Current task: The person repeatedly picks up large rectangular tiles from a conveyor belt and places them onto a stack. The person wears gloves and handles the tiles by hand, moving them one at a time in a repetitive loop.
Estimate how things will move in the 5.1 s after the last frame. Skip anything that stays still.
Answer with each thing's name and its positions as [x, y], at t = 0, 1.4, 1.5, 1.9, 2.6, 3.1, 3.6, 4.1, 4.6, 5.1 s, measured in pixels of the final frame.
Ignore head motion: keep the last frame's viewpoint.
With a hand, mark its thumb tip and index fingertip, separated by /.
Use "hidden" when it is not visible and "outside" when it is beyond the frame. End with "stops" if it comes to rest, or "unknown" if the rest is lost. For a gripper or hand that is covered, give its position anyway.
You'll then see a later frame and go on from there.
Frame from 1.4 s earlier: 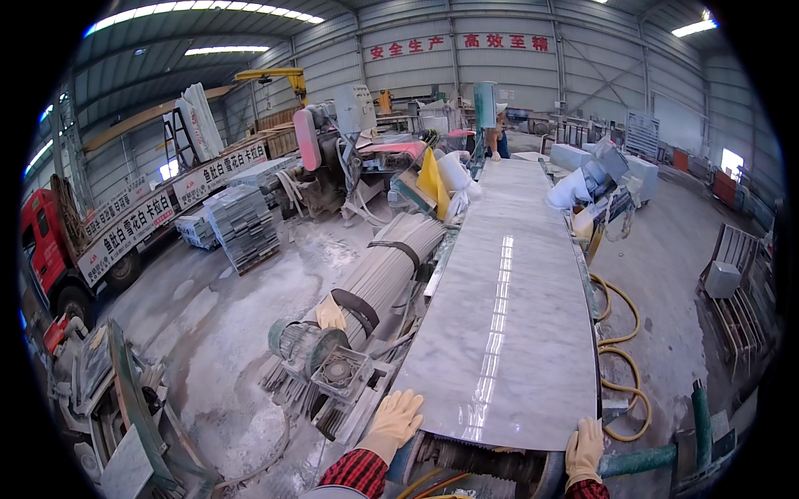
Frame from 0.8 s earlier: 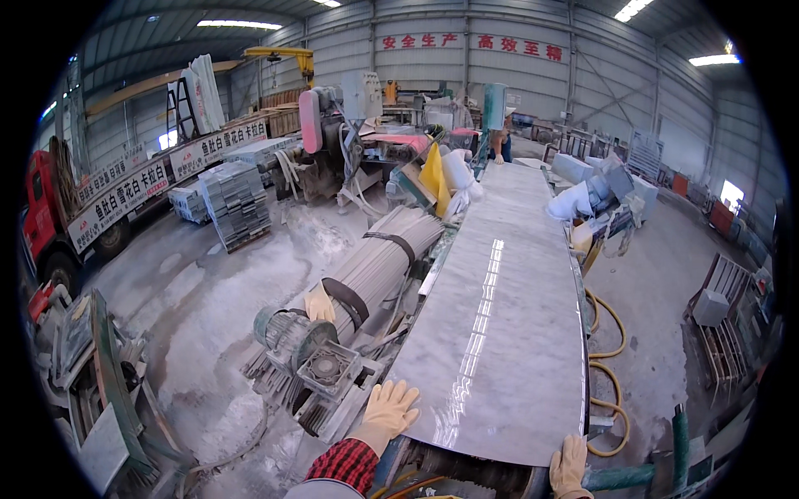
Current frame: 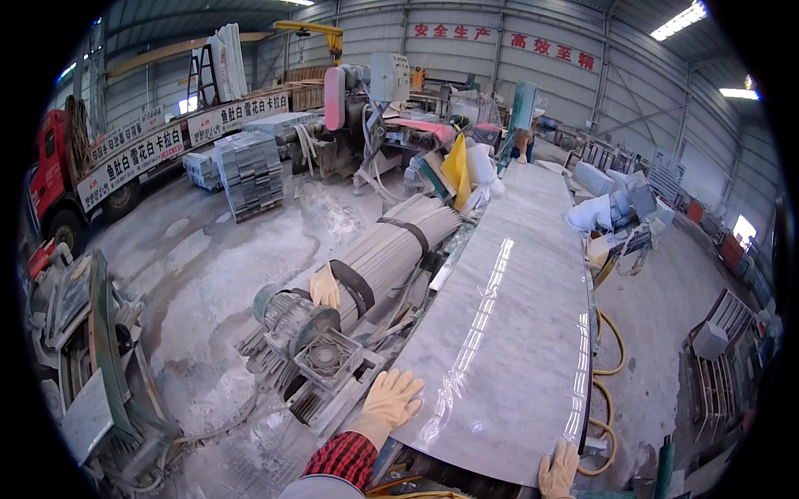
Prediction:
grey-white polished marble tile: [487, 422] [481, 425] [481, 426] [482, 429] [480, 431] [482, 433] [481, 436] [479, 436] [478, 440] [479, 443]
left hand: [419, 403]/[420, 381] [425, 385]/[428, 365] [424, 386]/[428, 366] [423, 386]/[426, 368] [422, 388]/[425, 369] [421, 390]/[424, 371] [421, 391]/[423, 373] stops
right hand: [546, 459]/[563, 441] [557, 425]/[571, 406] [558, 425]/[571, 406] [559, 425]/[571, 407] [561, 425]/[571, 409] stops

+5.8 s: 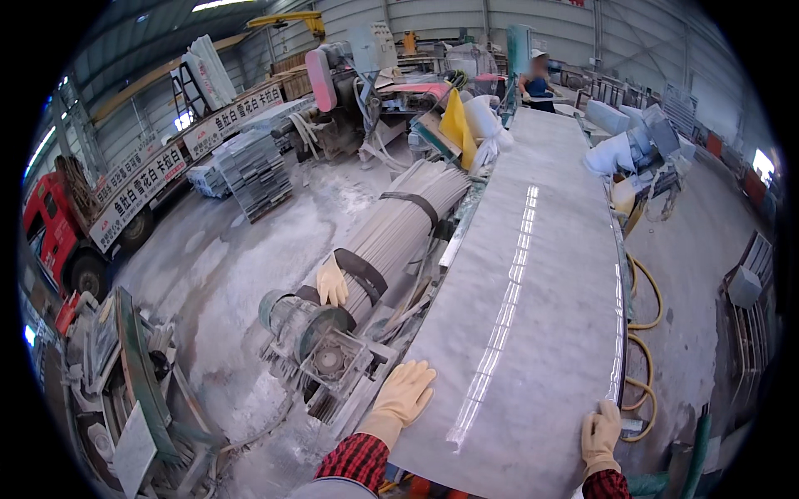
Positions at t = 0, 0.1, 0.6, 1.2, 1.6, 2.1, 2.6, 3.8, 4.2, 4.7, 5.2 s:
grey-white polished marble tile: [501, 434] [502, 434] [502, 437] [501, 441] [505, 436] [501, 436] [502, 435] [498, 440] [497, 442] [496, 447] [495, 449]
right hand: [591, 419]/[593, 419] [598, 416]/[601, 419] [596, 419]/[600, 419] [592, 439]/[596, 435] [594, 437]/[601, 432] [545, 436]/[549, 430] [582, 422]/[587, 418] [591, 427]/[598, 424] [583, 436]/[587, 432] [579, 461]/[586, 451] outside/[548, 492]

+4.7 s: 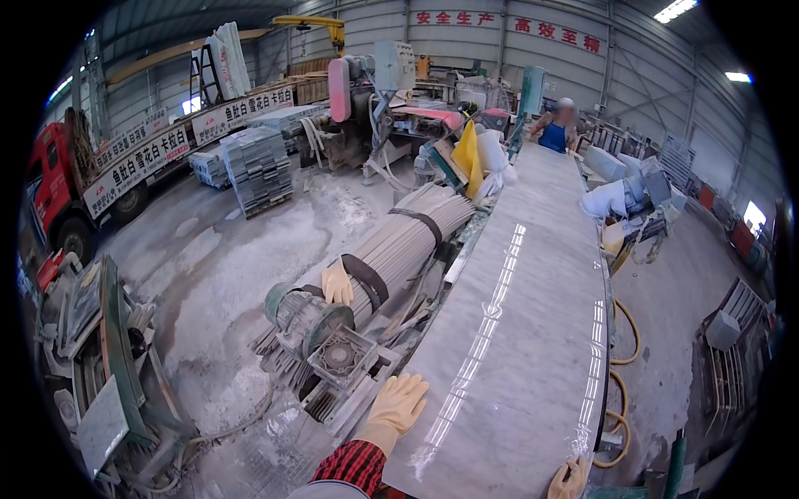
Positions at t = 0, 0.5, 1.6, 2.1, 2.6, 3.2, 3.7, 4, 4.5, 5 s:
grey-white polished marble tile: [489, 450] [488, 452] [481, 451] [489, 455] [487, 458] [562, 485] outside outside hidden hidden
left hand: [424, 402]/[426, 385] [422, 404]/[424, 386] [428, 418]/[433, 398] [486, 409]/[476, 405] [487, 413]/[469, 413] [575, 445]/[539, 450] outside outside outside outside
right hand: [566, 465]/[572, 457] outside/[537, 495] [512, 481]/[519, 483] [509, 476]/[510, 482] [511, 483]/[504, 490] outside unknown

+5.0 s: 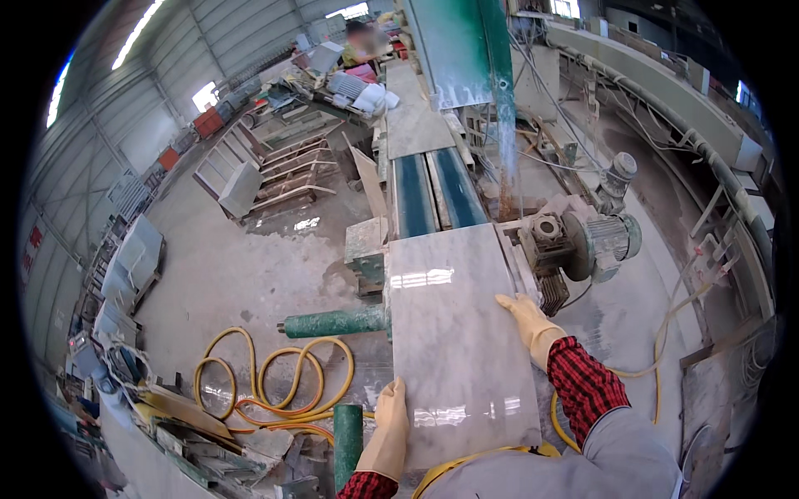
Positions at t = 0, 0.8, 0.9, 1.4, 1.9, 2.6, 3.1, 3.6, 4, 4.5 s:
grey-white polished marble tile: [459, 339] [453, 279] [448, 263] [445, 242] [442, 214] [436, 198] [434, 203] hidden hidden hidden
left hand: [399, 378]/[397, 384] [419, 386]/[418, 392] [416, 360]/[417, 369] [425, 339]/[436, 350] [418, 297]/[430, 301] [416, 270]/[428, 276] [414, 261]/[433, 272] [374, 468]/[392, 461] outside/[418, 496] outside
right hand: [498, 308]/[514, 295] [523, 352]/[531, 364] [517, 327]/[521, 340] [507, 322]/[493, 340] [495, 281]/[483, 296] [489, 257]/[478, 271] [488, 252]/[482, 262] [402, 299]/[402, 313] [346, 466]/[363, 476] outside

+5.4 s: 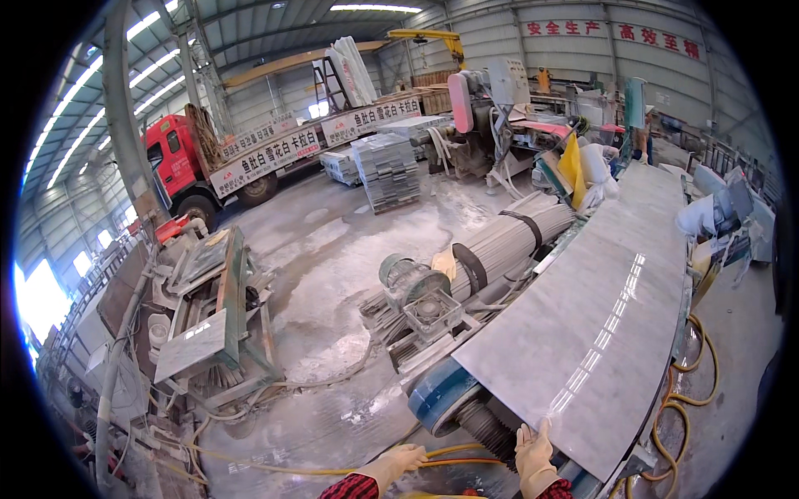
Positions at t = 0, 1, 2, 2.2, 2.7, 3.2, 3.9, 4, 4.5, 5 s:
grey-white polished marble tile: [559, 389] [509, 421] [520, 438] [520, 434] [514, 430] outside hidden hidden hidden hidden
left hand: [423, 446]/[425, 455] [467, 402]/[472, 391] [532, 403]/[532, 383] [534, 406]/[526, 393] [530, 407]/[526, 390] [587, 431]/[575, 410] outside outside unknown
right hand: [548, 421]/[536, 419] [527, 477]/[526, 469] [475, 490]/[481, 487] [460, 496]/[483, 488] [453, 494]/[469, 489] outside unknown

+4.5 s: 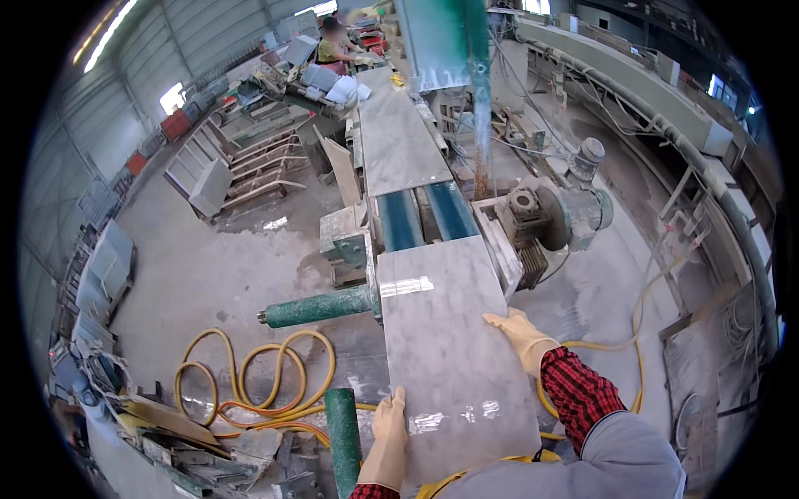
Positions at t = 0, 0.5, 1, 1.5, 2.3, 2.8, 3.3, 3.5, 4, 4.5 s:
grey-white polished marble tile: [452, 356] [442, 312] [430, 272] [428, 261] [426, 250] [422, 243] [416, 219] [416, 214] [420, 221] [426, 240]
left hand: [398, 390]/[402, 397] [395, 345]/[403, 352] [383, 312]/[388, 321] [381, 299]/[384, 310] [383, 289]/[376, 306] [401, 281]/[390, 261] [422, 272]/[412, 250] [425, 269]/[416, 249] [420, 268]/[412, 250] [378, 339]/[373, 324]
right hand: [490, 318]/[493, 316] [507, 347]/[499, 325] [489, 326]/[495, 321] [485, 301]/[489, 305] [480, 293]/[495, 296] [483, 300]/[496, 298] [453, 253]/[455, 234] [436, 255]/[436, 228] [435, 248]/[436, 226] [411, 337]/[401, 317]

